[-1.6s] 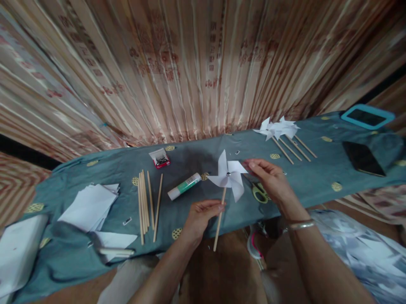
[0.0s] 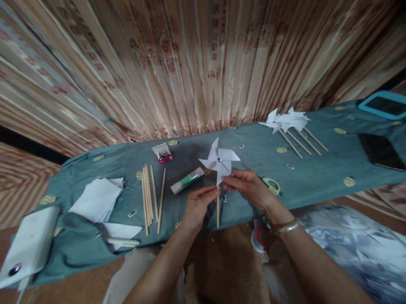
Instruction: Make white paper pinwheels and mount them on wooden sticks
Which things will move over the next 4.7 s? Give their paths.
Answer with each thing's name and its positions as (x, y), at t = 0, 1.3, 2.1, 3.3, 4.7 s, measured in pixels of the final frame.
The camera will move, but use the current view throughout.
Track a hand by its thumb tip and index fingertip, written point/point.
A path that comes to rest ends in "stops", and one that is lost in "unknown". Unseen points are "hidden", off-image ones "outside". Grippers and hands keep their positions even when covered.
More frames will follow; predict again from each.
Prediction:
white paper pinwheel on wooden stick: (219, 162) (228, 167) (231, 169) (234, 172) (231, 169)
left hand: (223, 191)/(220, 188) (228, 196)/(225, 194) (231, 199)/(228, 196) (232, 200)/(229, 198) (230, 197)/(228, 196)
right hand: (222, 179)/(224, 184) (250, 156)/(239, 159) (242, 160)/(235, 154) (239, 164)/(240, 161) (240, 160)/(242, 162)

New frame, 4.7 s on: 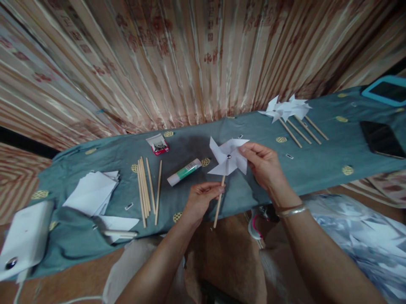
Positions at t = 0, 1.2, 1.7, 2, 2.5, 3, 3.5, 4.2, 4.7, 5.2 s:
white paper pinwheel on wooden stick: (228, 159) (218, 154) (216, 153) (216, 152) (216, 152) (215, 152) (227, 158) (223, 155) stops
left hand: (228, 188)/(225, 187) (222, 182)/(219, 181) (220, 181)/(218, 179) (220, 181)/(217, 178) (221, 181)/(218, 178) (218, 180)/(217, 178) (227, 186)/(224, 184) (224, 184)/(222, 182) stops
right hand: (237, 149)/(240, 151) (228, 158)/(229, 161) (224, 161)/(224, 168) (227, 160)/(227, 169) (218, 166)/(222, 177) (224, 165)/(229, 179) (245, 149)/(243, 152) (235, 157)/(237, 158) (230, 159)/(232, 162) (224, 162)/(228, 170)

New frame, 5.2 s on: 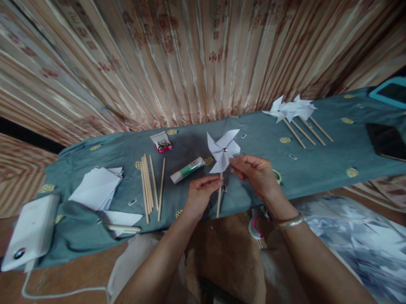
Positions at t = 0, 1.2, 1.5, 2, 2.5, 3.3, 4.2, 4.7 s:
white paper pinwheel on wooden stick: (225, 153) (231, 157) (233, 158) (230, 156) (226, 153) (222, 149) (234, 153) (242, 158)
left hand: (226, 182)/(223, 178) (231, 186)/(228, 184) (231, 186)/(227, 185) (228, 184)/(226, 185) (225, 181)/(223, 181) (222, 177)/(219, 177) (233, 184)/(230, 183) (238, 189)/(235, 188)
right hand: (228, 161)/(232, 169) (250, 144)/(247, 151) (248, 142)/(245, 149) (243, 146)/(241, 152) (238, 151)/(238, 157) (230, 151)/(230, 157) (250, 144)/(243, 148) (262, 142)/(252, 151)

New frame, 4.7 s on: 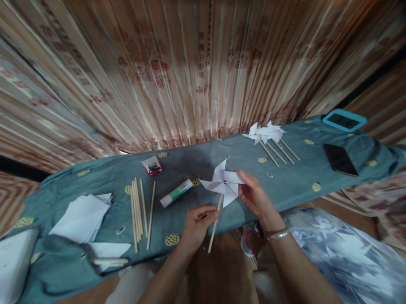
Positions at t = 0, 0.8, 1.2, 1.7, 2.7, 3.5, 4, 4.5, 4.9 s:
right hand: (238, 172)/(232, 178) (229, 181)/(228, 178) (228, 183)/(226, 179) (224, 185)/(224, 180) (232, 180)/(231, 183) (228, 185)/(224, 182) (226, 187)/(224, 185) (223, 189)/(222, 187) (222, 189)/(221, 189)

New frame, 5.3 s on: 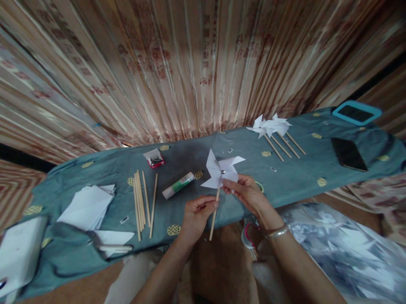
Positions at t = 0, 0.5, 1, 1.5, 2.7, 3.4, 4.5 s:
white paper pinwheel on wooden stick: (222, 175) (225, 175) (231, 173) (228, 172) (223, 171) (223, 171) (218, 168)
right hand: (223, 182)/(223, 184) (232, 177)/(227, 179) (245, 167)/(239, 173) (240, 170)/(238, 175) (231, 175)/(231, 182) (227, 178)/(225, 185) (225, 182)/(220, 190)

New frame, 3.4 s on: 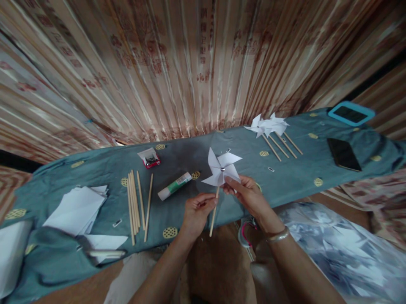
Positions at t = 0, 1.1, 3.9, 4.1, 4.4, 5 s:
white paper pinwheel on wooden stick: (222, 172) (217, 169) (253, 132) stops
right hand: (226, 179)/(224, 187) (223, 184)/(219, 191) (225, 178)/(227, 179) (202, 200)/(203, 201) (202, 202)/(201, 203) (202, 204)/(201, 204)

